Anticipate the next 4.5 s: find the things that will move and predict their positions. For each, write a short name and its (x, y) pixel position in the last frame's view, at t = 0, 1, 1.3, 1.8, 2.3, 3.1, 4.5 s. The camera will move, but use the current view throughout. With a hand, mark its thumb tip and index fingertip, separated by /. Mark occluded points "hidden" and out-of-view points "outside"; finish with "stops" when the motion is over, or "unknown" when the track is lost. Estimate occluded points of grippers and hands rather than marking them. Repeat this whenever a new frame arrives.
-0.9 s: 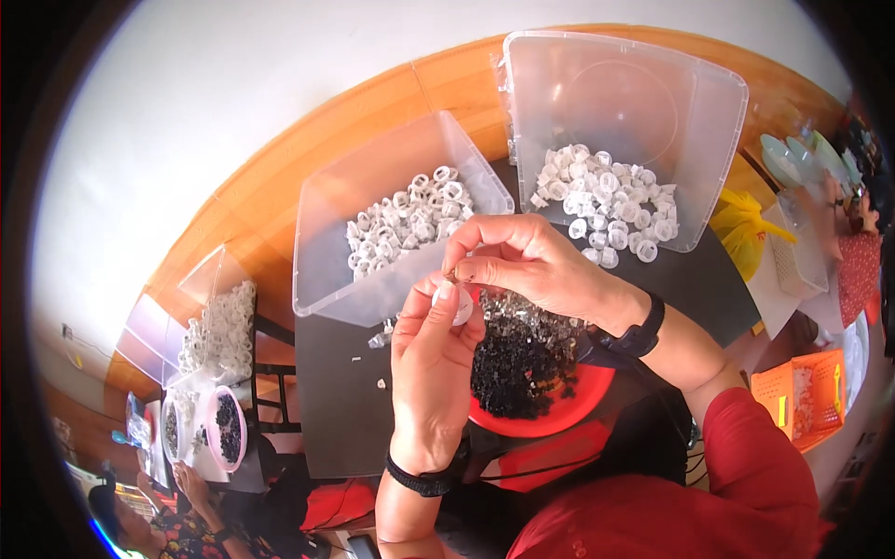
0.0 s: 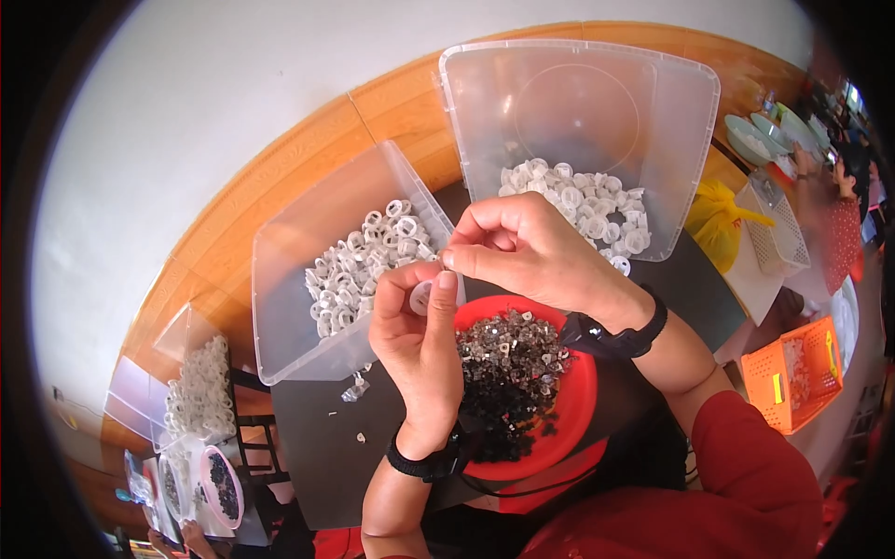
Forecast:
round white plastic socket part: (425, 296) (442, 282) (459, 350) (506, 471) (532, 526) (531, 503) (480, 476)
small metal contact clip: (442, 259) (444, 260) (470, 355) hidden hidden hidden hidden
left hand: (444, 273)/(439, 272) (415, 290)/(430, 243) (433, 360)/(452, 308) (482, 486)/(492, 428) (515, 537)/(515, 506) (525, 513)/(503, 466) (472, 480)/(469, 452)
right hand: (450, 258)/(455, 261) (467, 255)/(476, 249) (499, 349)/(496, 346) (552, 478)/(535, 479) (561, 525)/(550, 516) (563, 512)/(563, 500) (549, 402)/(547, 405)

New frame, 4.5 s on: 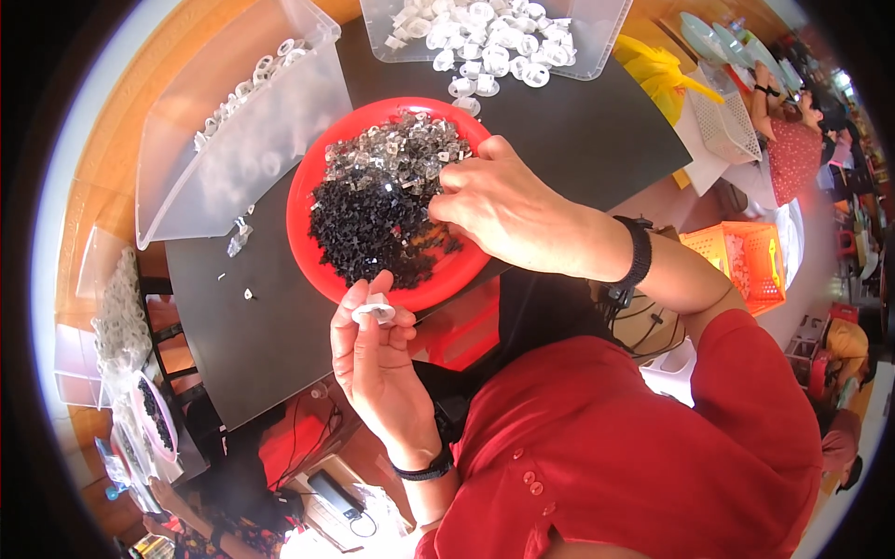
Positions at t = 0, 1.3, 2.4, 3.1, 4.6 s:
round white plastic socket part: (373, 313) (398, 302) hidden (408, 268) (419, 282)
small black plastic piece: hidden (431, 253) (412, 282) (411, 267) hidden
left hand: (362, 318)/(356, 283) (416, 291)/(409, 276) (407, 290)/(413, 285) (394, 288)/(388, 250) (424, 297)/(417, 270)
right hand: (456, 219)/(453, 224) (450, 247)/(450, 239) (440, 281)/(434, 271) (433, 269)/(441, 256) (445, 297)/(436, 280)

